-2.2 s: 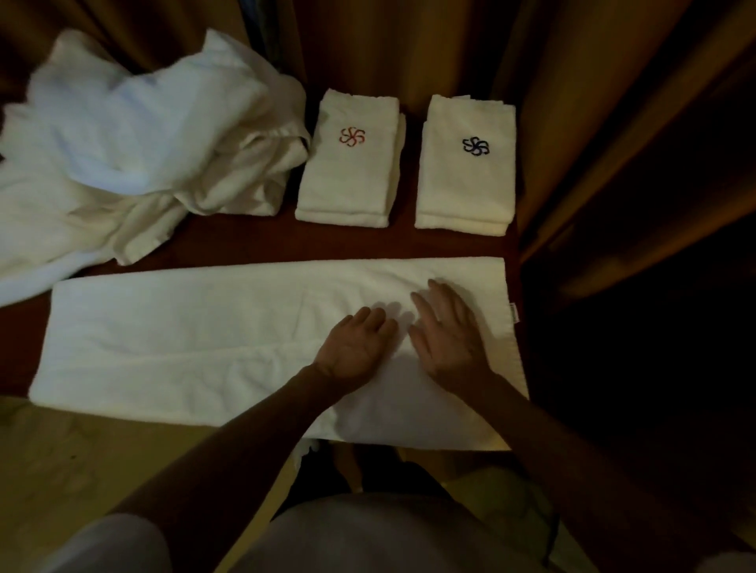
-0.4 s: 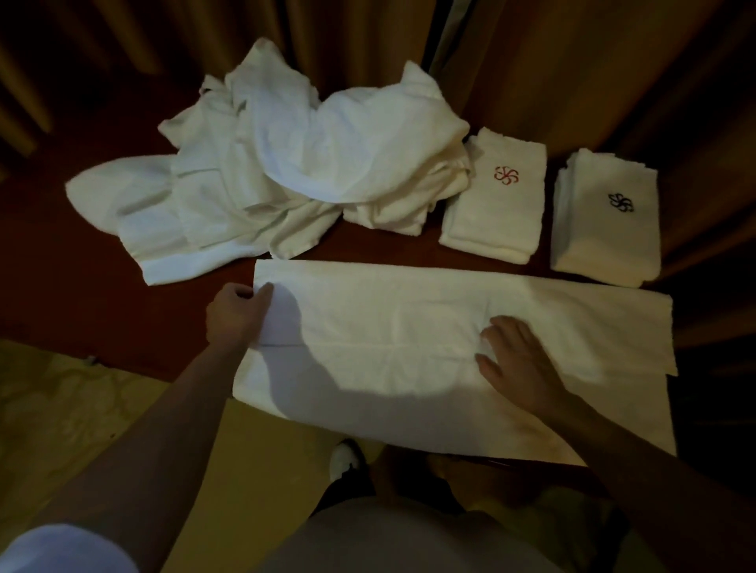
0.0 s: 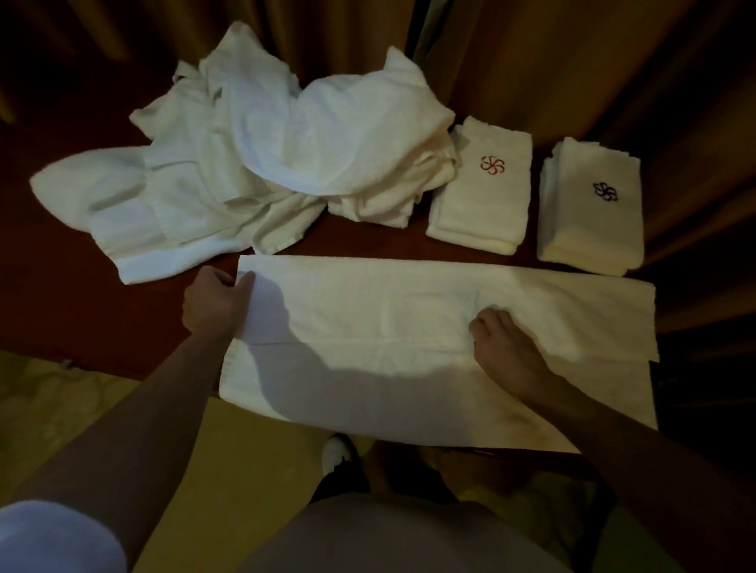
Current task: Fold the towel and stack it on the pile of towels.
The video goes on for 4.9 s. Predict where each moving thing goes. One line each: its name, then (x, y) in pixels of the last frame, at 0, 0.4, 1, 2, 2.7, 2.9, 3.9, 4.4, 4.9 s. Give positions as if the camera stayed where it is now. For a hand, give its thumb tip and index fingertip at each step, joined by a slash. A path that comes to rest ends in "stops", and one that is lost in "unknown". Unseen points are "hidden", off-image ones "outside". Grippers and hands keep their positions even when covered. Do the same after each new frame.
left hand: (249, 271)/(228, 282) (263, 314)/(250, 333) (255, 328)/(241, 330) (256, 304)/(243, 308) (406, 351)/(373, 313) (392, 349)/(357, 307) (453, 329)/(443, 332) (449, 340)/(446, 350) (457, 348)/(439, 342)
right hand: (497, 356)/(487, 337) (484, 355)/(477, 338) (478, 360)/(477, 344) (487, 352)/(481, 340) (604, 355)/(630, 346) (588, 362)/(603, 350) (606, 346)/(614, 345) (627, 352)/(634, 348) (619, 367)/(632, 349)

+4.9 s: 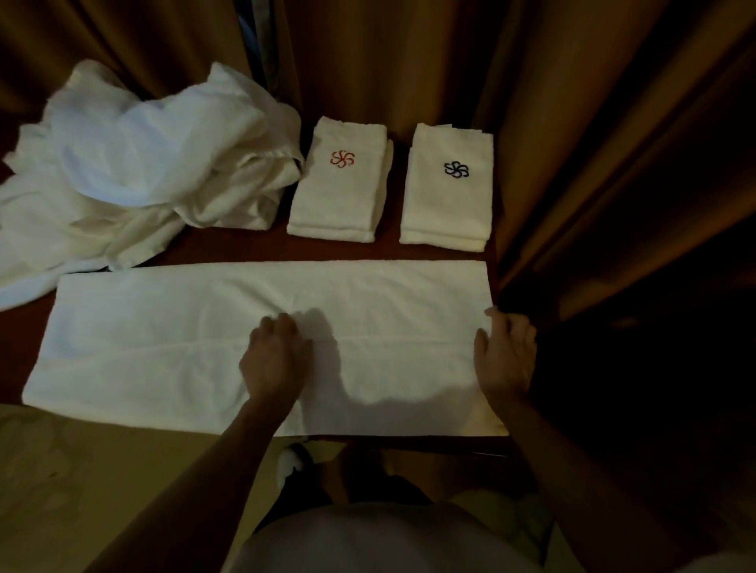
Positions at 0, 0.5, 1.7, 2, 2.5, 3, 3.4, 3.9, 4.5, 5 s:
white hand towel: (278, 345) (278, 344) (285, 332) (293, 332) (292, 335) (291, 336) (289, 336) (285, 337) (292, 327) (293, 325)
left hand: (306, 337)/(290, 333) (401, 445)/(406, 391) (333, 338)/(322, 316) (320, 331)/(308, 299) (269, 339)/(258, 306) (216, 330)/(199, 300) (225, 327)/(212, 316) (369, 371)/(358, 360) (348, 332)/(329, 327) (263, 354)/(253, 343)
right hand: (480, 338)/(491, 318) (475, 456)/(468, 403) (402, 332)/(410, 311) (378, 332)/(383, 303) (381, 328)/(387, 301) (386, 323)/(391, 301) (382, 323)/(388, 300) (416, 354)/(437, 335) (435, 316)/(439, 296) (344, 318)/(349, 316)

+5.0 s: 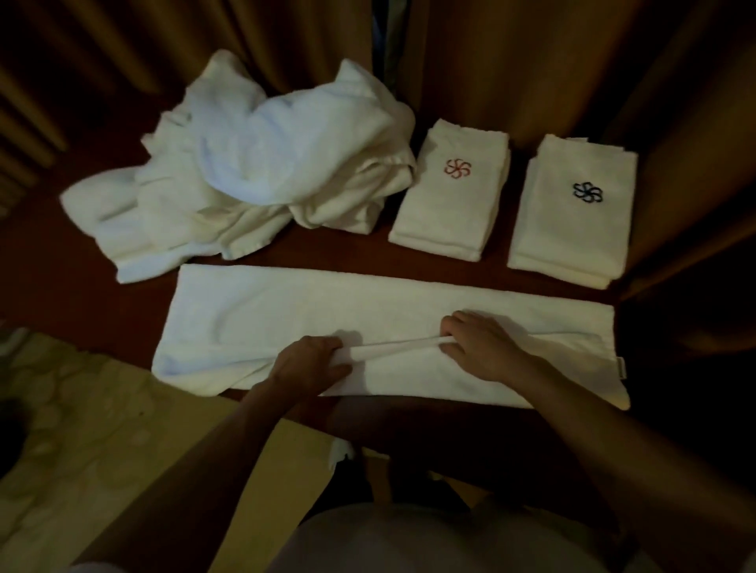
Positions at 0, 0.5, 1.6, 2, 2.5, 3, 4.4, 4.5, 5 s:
white hand towel: (384, 339) (363, 337) (355, 333) (364, 331) (376, 329) (378, 323) (358, 330) stops
left hand: (352, 364)/(341, 350) (285, 355)/(277, 355) (252, 304)/(241, 284) (466, 354)/(459, 324) (466, 316)/(448, 313) (493, 313)/(485, 305) (462, 310)/(453, 305) (466, 309)/(456, 296) (437, 309)/(420, 302)
right hand: (437, 342)/(443, 341) (320, 360)/(325, 335) (339, 318)/(347, 299) (518, 349)/(520, 326) (569, 328)/(577, 325) (598, 312)/(601, 313) (506, 313)/(514, 311) (507, 313)/(516, 309) (549, 312)/(562, 315)

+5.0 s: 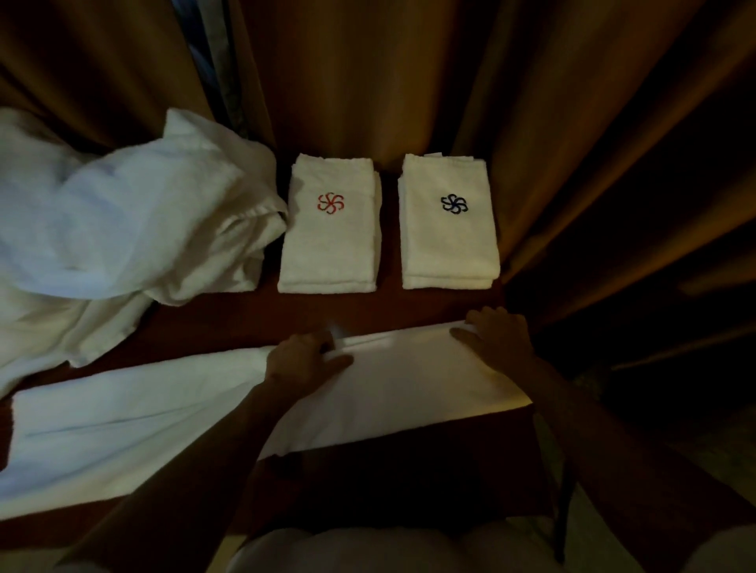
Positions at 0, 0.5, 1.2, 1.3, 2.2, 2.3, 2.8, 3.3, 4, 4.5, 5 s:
white hand towel: (272, 402) (285, 401) (276, 404) (272, 403) (272, 400) (270, 405) (266, 409) (263, 414) (265, 409) (275, 411) (288, 411)
left hand: (351, 354)/(333, 349) (354, 354)/(332, 344) (276, 376)/(268, 376) (263, 369)/(247, 390) (207, 367)/(202, 374) (205, 375)/(195, 379) (141, 393)/(100, 406) (64, 406)/(60, 399) (48, 396)/(41, 412) (114, 396)/(92, 371) (252, 391)/(244, 369)
right hand: (454, 324)/(466, 322) (375, 345)/(373, 327) (294, 367)/(301, 354) (299, 362)/(305, 358) (215, 377)/(225, 350) (212, 374)/(214, 354) (222, 371)/(234, 366) (205, 386)/(225, 364) (211, 366)/(229, 362) (245, 367)/(266, 360) (343, 364)/(354, 359)

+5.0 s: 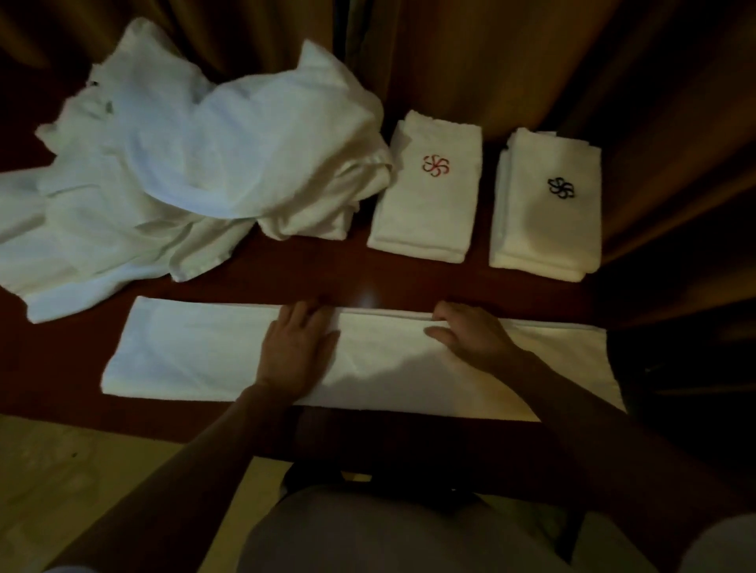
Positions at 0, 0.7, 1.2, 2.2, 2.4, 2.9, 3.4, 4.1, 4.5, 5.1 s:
left hand: (334, 334)/(325, 313) (391, 326)/(380, 315) (386, 317)/(369, 311) (536, 394)/(526, 353) (558, 396)/(541, 353) (540, 381)/(528, 346) (454, 344)/(444, 315) (426, 327)/(416, 319) (428, 311)/(421, 307) (415, 321)/(391, 315)
right hand: (425, 327)/(433, 324) (528, 334)/(533, 330) (571, 319)/(582, 328) (585, 321)/(590, 330) (576, 335)/(594, 324) (546, 358)/(546, 334) (552, 356)/(545, 335) (484, 365)/(482, 334) (475, 347)/(483, 325) (432, 349)/(435, 327)

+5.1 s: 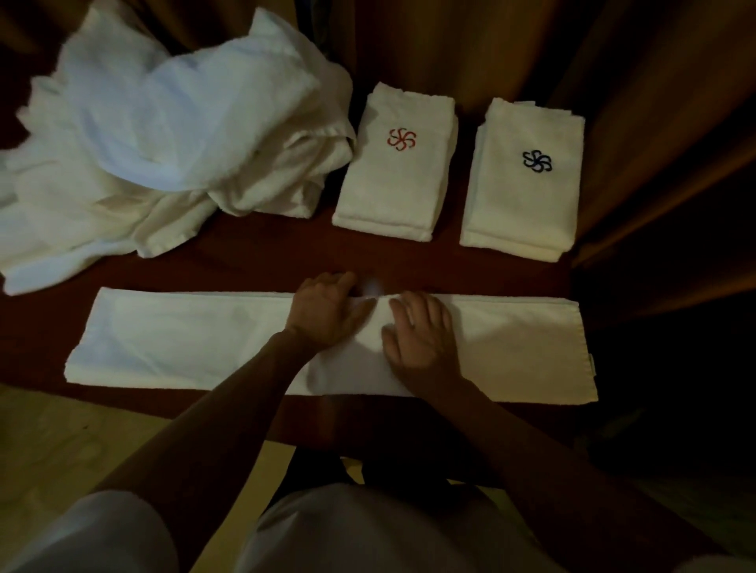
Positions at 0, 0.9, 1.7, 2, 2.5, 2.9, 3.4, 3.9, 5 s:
white hand towel: (331, 345) (332, 345) (305, 345) (301, 346) (284, 347) (282, 349) (268, 348) (279, 353) (223, 378)
left hand: (372, 298)/(352, 292) (311, 298)/(296, 299) (214, 298)/(189, 300) (186, 290)/(143, 299) (112, 297)/(84, 302) (103, 314)/(86, 320) (131, 348)/(104, 322) (100, 343)/(66, 361) (83, 339)/(10, 300)
right hand: (390, 327)/(397, 305) (338, 331)/(346, 303) (283, 331)/(310, 302) (255, 338)/(274, 303) (232, 334)/(260, 304) (172, 357)/(197, 319) (183, 343)/(211, 309) (202, 354)/(206, 314) (66, 321)/(56, 336)

